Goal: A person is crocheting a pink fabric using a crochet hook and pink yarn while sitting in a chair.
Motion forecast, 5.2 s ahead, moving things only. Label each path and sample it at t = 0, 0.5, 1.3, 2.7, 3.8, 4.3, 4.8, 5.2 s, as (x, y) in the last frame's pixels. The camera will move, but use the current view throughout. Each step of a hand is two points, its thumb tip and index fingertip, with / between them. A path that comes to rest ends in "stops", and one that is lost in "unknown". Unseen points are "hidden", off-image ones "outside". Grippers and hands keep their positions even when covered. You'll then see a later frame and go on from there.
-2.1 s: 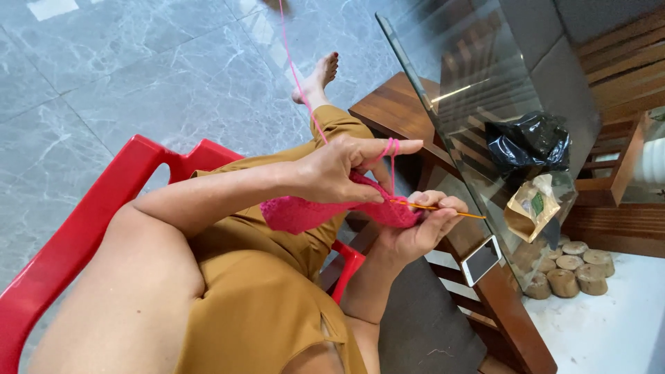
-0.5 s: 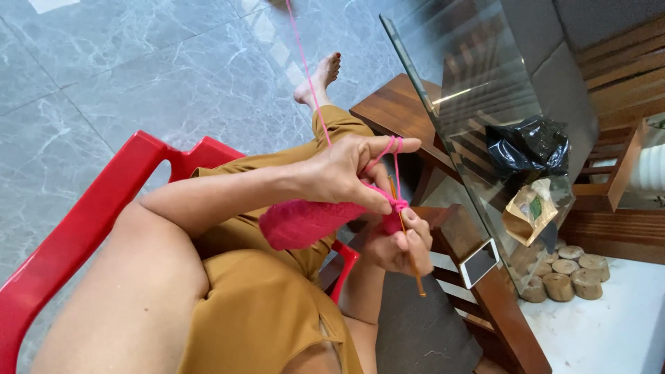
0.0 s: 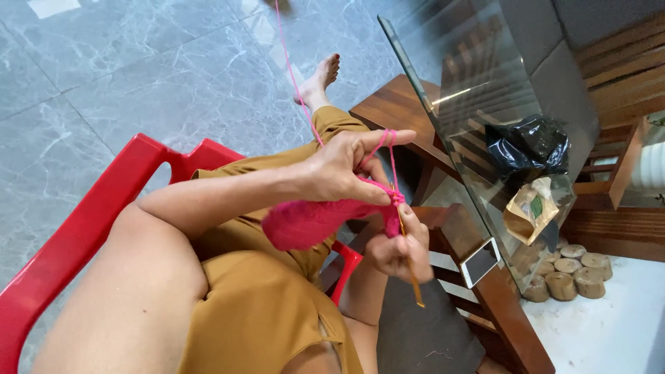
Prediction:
pink crocheted fabric: (322, 218) (321, 221) (358, 213) (330, 215) (368, 212) (360, 219) stops
orange crochet hook: (407, 247) (414, 238) (428, 215) (430, 240) (410, 209) (423, 228) (435, 233) (434, 243)
left hand: (390, 203)/(419, 134) (389, 216)/(421, 151) (390, 189)/(425, 164) (377, 199)/(427, 168) (400, 196)/(426, 151) (392, 211)/(426, 170) (393, 199)/(429, 170) (386, 200)/(431, 183)
right hand: (412, 240)/(418, 240) (415, 250)/(421, 239) (438, 220)/(436, 214) (445, 248)/(441, 238) (415, 206)/(417, 206) (432, 243)/(428, 223) (450, 248)/(441, 222) (445, 262)/(444, 240)

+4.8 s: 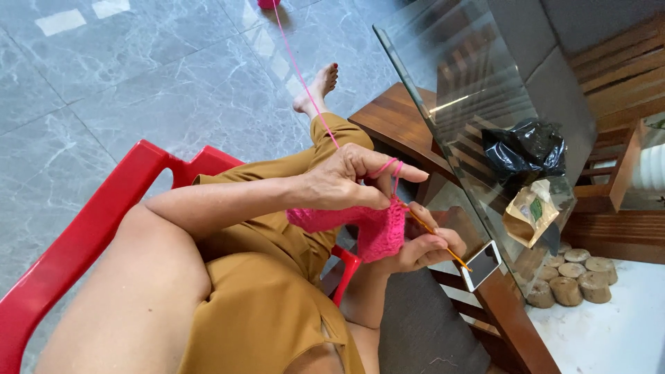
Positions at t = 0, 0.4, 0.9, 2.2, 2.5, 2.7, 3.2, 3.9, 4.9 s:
pink crocheted fabric: (359, 220) (359, 223) (354, 229) (362, 239) (381, 238) (388, 248) (371, 240) (362, 232) (357, 239)
orange crochet hook: (432, 234) (432, 244) (437, 243) (425, 214) (432, 220) (446, 243) (417, 206) (424, 227) (422, 231)
left hand: (389, 200)/(424, 171) (383, 201)/(426, 183) (374, 205)/(421, 195) (381, 177)/(381, 180) (377, 175)/(402, 146) (375, 190)/(356, 196) (394, 230)/(410, 104) (406, 207)/(397, 101) (401, 226)/(417, 124)
right hand: (448, 248)/(438, 223) (443, 262)/(442, 240) (450, 256)/(443, 245) (434, 204)/(424, 199) (431, 202)/(423, 198) (416, 213)/(412, 209) (435, 210)/(432, 207) (429, 236)/(427, 227) (433, 244)/(431, 244)

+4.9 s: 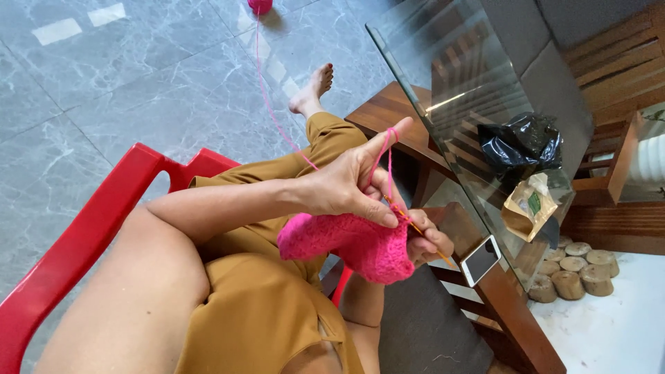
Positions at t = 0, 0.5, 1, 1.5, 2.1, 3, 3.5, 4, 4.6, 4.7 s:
pink crocheted fabric: (353, 238) (350, 227) (337, 230) (372, 233) (388, 214) (417, 187) (364, 195) (355, 195) (352, 182) (363, 177)
orange crochet hook: (418, 229) (434, 238) (436, 248) (418, 212) (432, 152) (398, 154) (376, 155) (390, 171) (385, 157) (391, 160)
left hand: (395, 223)/(408, 121) (390, 218)/(406, 113) (384, 222)/(412, 128) (400, 210)/(405, 122) (442, 162)/(440, 163) (466, 162)/(469, 157) (384, 160)/(386, 160) (388, 171)/(393, 173) (377, 155)/(379, 156) (386, 160)/(384, 165)
right hand: (429, 241)/(427, 241) (447, 247)/(441, 241) (442, 258)/(444, 248) (438, 233)/(430, 220) (608, 278)/(644, 253) (340, 245)/(332, 226) (411, 189)/(408, 176) (393, 186)/(395, 152) (382, 170)/(390, 151) (394, 171)/(407, 146)

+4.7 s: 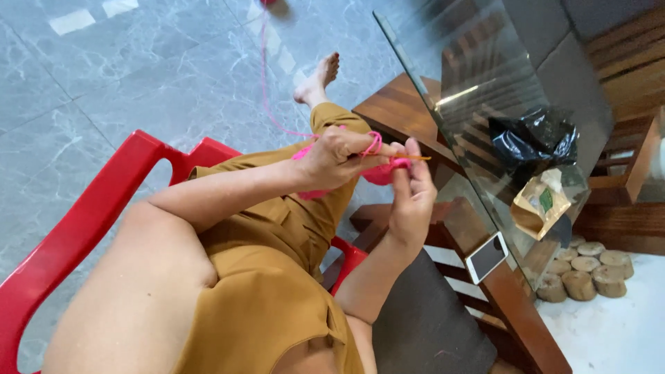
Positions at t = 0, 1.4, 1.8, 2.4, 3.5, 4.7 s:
pink crocheted fabric: (366, 173) (363, 184) (349, 196) (344, 213) (348, 210) (331, 213)
orange crochet hook: (395, 157) (432, 210) (435, 210) (434, 213) (430, 231) (443, 239)
left hand: (390, 156)/(387, 161) (377, 135)/(393, 139) (371, 157)/(369, 133) (397, 200)/(408, 123) (389, 204)/(425, 151) (381, 205)/(417, 183)
right hand: (398, 168)/(413, 143) (437, 203)/(425, 197) (442, 211)/(428, 206) (437, 215)/(429, 207) (433, 239)/(428, 222) (454, 249)/(444, 234)

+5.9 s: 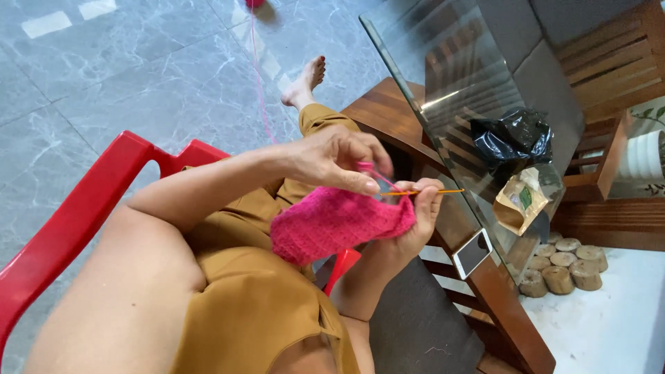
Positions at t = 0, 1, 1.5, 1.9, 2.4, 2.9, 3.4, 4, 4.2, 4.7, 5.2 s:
pink crocheted fabric: (338, 222) (329, 229) (319, 200) (321, 220) (364, 184) (331, 206) (324, 206) (330, 214) (332, 214) (320, 203) (332, 211)
orange crochet hook: (418, 192) (426, 206) (413, 209) (432, 216) (418, 224) (439, 216) (439, 222) (398, 223) (408, 228) (427, 227) (434, 214)
left hand: (375, 192)/(369, 188) (382, 245)/(413, 132) (386, 196)/(408, 132) (390, 207)/(418, 130) (399, 201)/(424, 142) (381, 207)/(425, 150) (377, 200)/(422, 156) (399, 191)/(422, 130) (396, 198)/(424, 142) (376, 185)/(418, 158) (389, 201)/(421, 167)
right hand: (439, 191)/(420, 193) (440, 206)/(424, 204) (404, 192)/(412, 187) (438, 210)/(430, 204) (416, 223)/(430, 210) (456, 224)/(441, 214) (447, 227)/(434, 220) (397, 214)/(406, 210) (406, 223)/(415, 221) (436, 232)/(428, 225) (447, 221)/(437, 212)

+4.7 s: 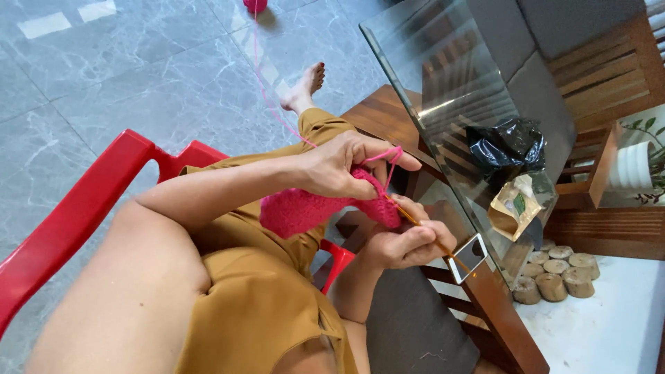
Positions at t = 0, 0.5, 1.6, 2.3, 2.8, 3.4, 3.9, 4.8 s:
pink crocheted fabric: (322, 206) (333, 214) (324, 214) (318, 215) (322, 217) (335, 219) (328, 214) (327, 215)
orange crochet hook: (426, 231) (433, 218) (426, 241) (431, 241) (428, 218) (411, 208) (414, 222) (433, 244)
left hand: (377, 188)/(418, 163) (390, 204)/(422, 172) (388, 201)/(427, 162) (370, 202)/(413, 192) (383, 210)/(405, 202) (405, 200)/(430, 165) (398, 208)/(426, 169) (380, 202)/(407, 199)
right hand: (435, 236)/(427, 229) (445, 225)/(436, 216) (439, 255)/(424, 227) (439, 240)/(432, 236) (441, 220)/(432, 217) (421, 222)/(429, 216) (414, 228)/(421, 224) (444, 254)/(438, 241)

